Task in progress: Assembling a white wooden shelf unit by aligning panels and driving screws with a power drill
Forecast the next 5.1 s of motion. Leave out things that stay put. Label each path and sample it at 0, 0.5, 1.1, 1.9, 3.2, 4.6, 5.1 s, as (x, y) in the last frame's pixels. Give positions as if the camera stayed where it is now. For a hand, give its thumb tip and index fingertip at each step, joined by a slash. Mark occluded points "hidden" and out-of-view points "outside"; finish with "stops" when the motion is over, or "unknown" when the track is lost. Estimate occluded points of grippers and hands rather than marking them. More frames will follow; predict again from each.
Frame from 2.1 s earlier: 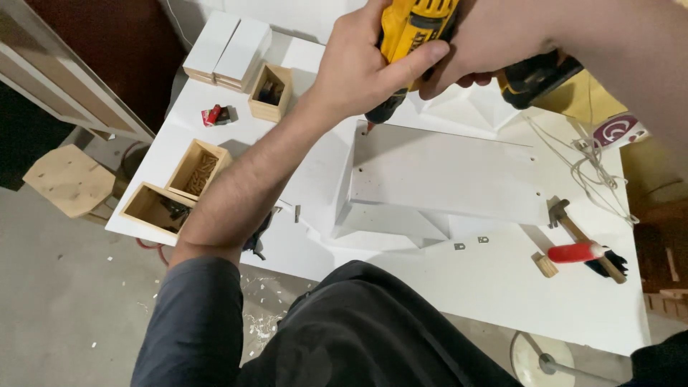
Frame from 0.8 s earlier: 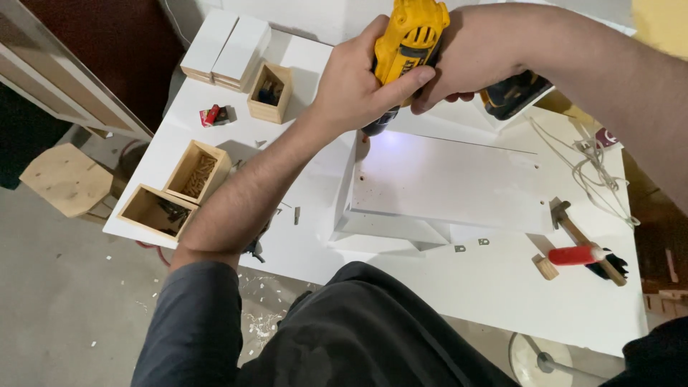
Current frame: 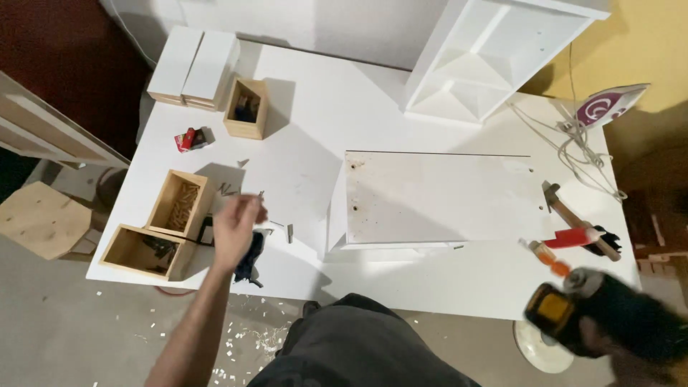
yellow and black cordless drill: (623, 317) (494, 346) (603, 303) (631, 129) (613, 122) (608, 137) (608, 142)
orange countersink bit: (546, 257) (414, 300) (524, 305) (573, 210) (567, 212) (566, 220) (563, 221)
left hand: (258, 201)/(263, 204) (378, 308)/(373, 304) (527, 312)/(527, 304) (632, 187)/(593, 159) (643, 155)/(593, 125) (634, 175)/(580, 140) (628, 178)/(575, 137)
right hand: (562, 334)/(574, 311) (469, 337)/(481, 315) (588, 320)/(586, 313) (630, 171)/(639, 165) (617, 171)/(637, 161) (627, 181)/(630, 174) (629, 177)/(630, 176)

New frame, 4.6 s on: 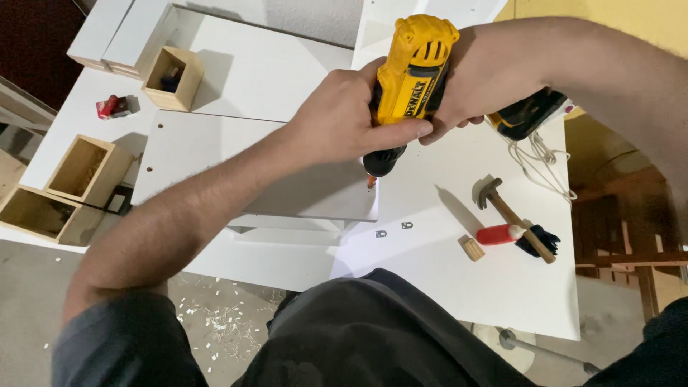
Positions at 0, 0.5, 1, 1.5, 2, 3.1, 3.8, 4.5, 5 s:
yellow and black cordless drill: (410, 86) (412, 92) (411, 91) (496, 75) (565, 220) (425, 51) (404, 38) (407, 41) (408, 45)
orange countersink bit: (371, 182) (370, 183) (371, 183) (391, 155) (469, 175) (377, 136) (371, 136) stops
left hand: (427, 129)/(400, 94) (426, 135)/(398, 91) (426, 135)/(394, 88) (389, 124)/(388, 82) (424, 328)/(448, 300) (394, 102)/(406, 63) (407, 73)/(400, 52) (406, 80)/(400, 65) (407, 87)/(398, 72)
right hand: (428, 139)/(437, 132) (430, 134)/(436, 134) (431, 132)/(433, 135) (490, 135)/(485, 100) (522, 223)/(539, 221) (433, 99)/(435, 89) (419, 89)/(435, 80) (419, 95)/(431, 87) (420, 99)/(431, 90)

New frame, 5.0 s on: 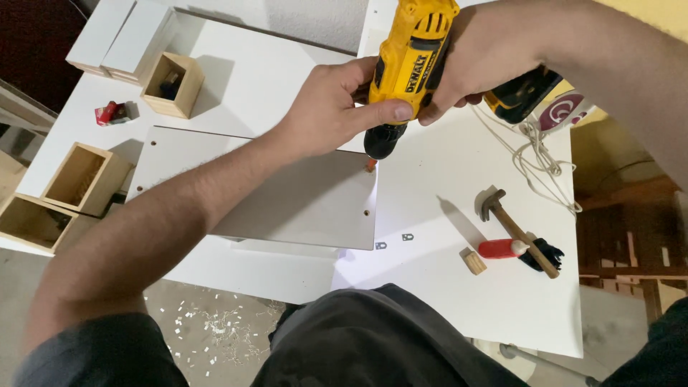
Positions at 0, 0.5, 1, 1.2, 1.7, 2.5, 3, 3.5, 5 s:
yellow and black cordless drill: (411, 67) (408, 69) (409, 64) (419, 51) (419, 99) (408, 115) (591, 126) (476, 290) (258, 302)
orange countersink bit: (371, 164) (369, 166) (371, 162) (375, 153) (373, 200) (369, 209) (422, 135) (421, 245) (186, 284)
left hand: (409, 111)/(400, 93) (407, 114)/(395, 97) (405, 109)/(396, 87) (417, 95)/(404, 75) (413, 150)/(404, 118) (409, 169)/(385, 137) (310, 225)/(311, 148) (330, 291)/(334, 283) (200, 316)/(214, 270)
right hand: (422, 122)/(434, 112) (421, 124)/(427, 113) (421, 119)/(427, 109) (428, 108)/(443, 96) (431, 156)/(439, 148) (429, 163)/(419, 159) (541, 203)/(529, 184) (447, 291)/(445, 300) (258, 313)/(240, 316)

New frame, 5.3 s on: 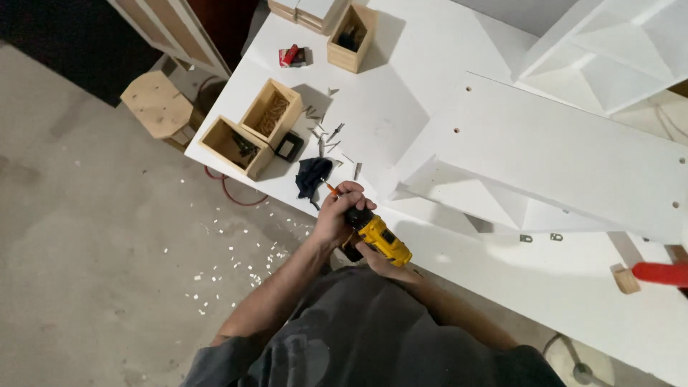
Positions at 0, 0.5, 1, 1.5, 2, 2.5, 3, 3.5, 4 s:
yellow and black cordless drill: (376, 234) (350, 230) (364, 234) (369, 232) (368, 222) (367, 220) (372, 220) (369, 217) (372, 211)
orange countersink bit: (331, 188) (325, 173) (320, 160) (316, 148) (312, 139) stops
dark navy cloth: (312, 176) (312, 176) (312, 176) (312, 176) (312, 179) (273, 182) (289, 175) stops
left hand: (361, 195)/(365, 189) (329, 172)/(337, 179) (311, 149)/(305, 152) (329, 153)/(325, 155) (323, 163)/(314, 157) (310, 172)/(310, 167) (330, 153)/(330, 155) (330, 149)/(331, 151) (330, 129)/(337, 132)
right hand: (352, 240)/(349, 231) (349, 222)/(353, 217) (347, 254)/(353, 238) (357, 239)/(362, 230) (349, 223)/(360, 218) (350, 216)/(363, 212) (354, 225)/(358, 214) (353, 221)/(358, 210) (348, 208)/(361, 206)

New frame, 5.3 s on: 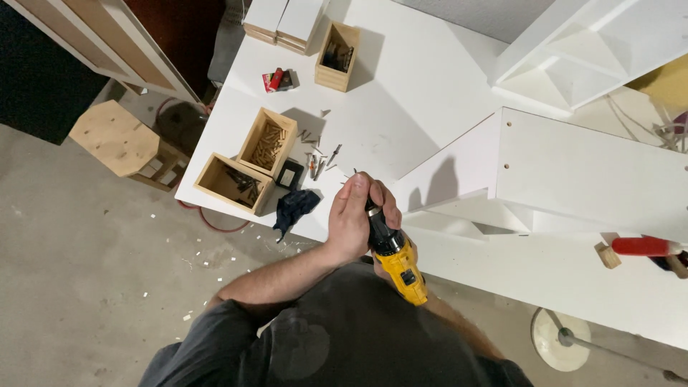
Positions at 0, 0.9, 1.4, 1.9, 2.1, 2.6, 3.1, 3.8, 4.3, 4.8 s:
yellow and black cordless drill: (396, 261) (391, 262) (390, 262) (452, 269) (559, 295) (669, 93) (614, 85) (572, 108) (564, 120) (584, 100)
thin metal drill bit: (356, 172) (354, 171) hidden hidden hidden (527, 180) (507, 170) hidden hidden hidden
left hand: (357, 175)/(378, 199) (355, 178)/(381, 198) (346, 244)/(371, 216) (416, 251)/(421, 241) (544, 333)/(544, 257) outside (650, 110)/(627, 56) (588, 141)/(568, 81) (576, 151)/(553, 93) (604, 133)/(584, 72)
right hand: (385, 257)/(393, 241) (360, 242)/(362, 215) (384, 267)/(383, 236) (446, 283)/(445, 283) (555, 311)/(548, 291) (649, 148)/outside (604, 138)/(662, 95) (578, 148)/(614, 134) (567, 153)/(603, 141) (588, 139)/(628, 125)

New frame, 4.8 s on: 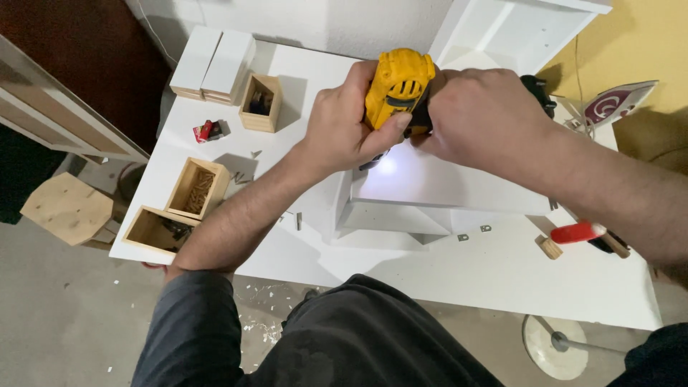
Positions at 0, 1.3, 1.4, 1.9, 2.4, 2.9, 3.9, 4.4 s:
yellow and black cordless drill: (397, 95) (392, 48) (392, 53) (392, 66) (400, 59) (406, 33) (599, 69) (627, 80)
thin metal drill bit: hidden (359, 132) hidden hidden hidden (363, 121) (519, 164) (582, 174)
left hand: (405, 117)/(381, 70) (399, 60)/(378, 24) (398, 66)/(377, 30) (398, 81)/(377, 46) (408, 71)/(387, 34) (414, 46)/(393, 2) (674, 55)/(614, 44) outside/(652, 65)
right hand: (422, 129)/(450, 111) (418, 81)/(437, 60) (417, 85)/(436, 65) (413, 96)/(438, 80) (418, 89)/(446, 72) (430, 71)/(450, 47) (580, 112)/(632, 69) (621, 112)/(653, 84)

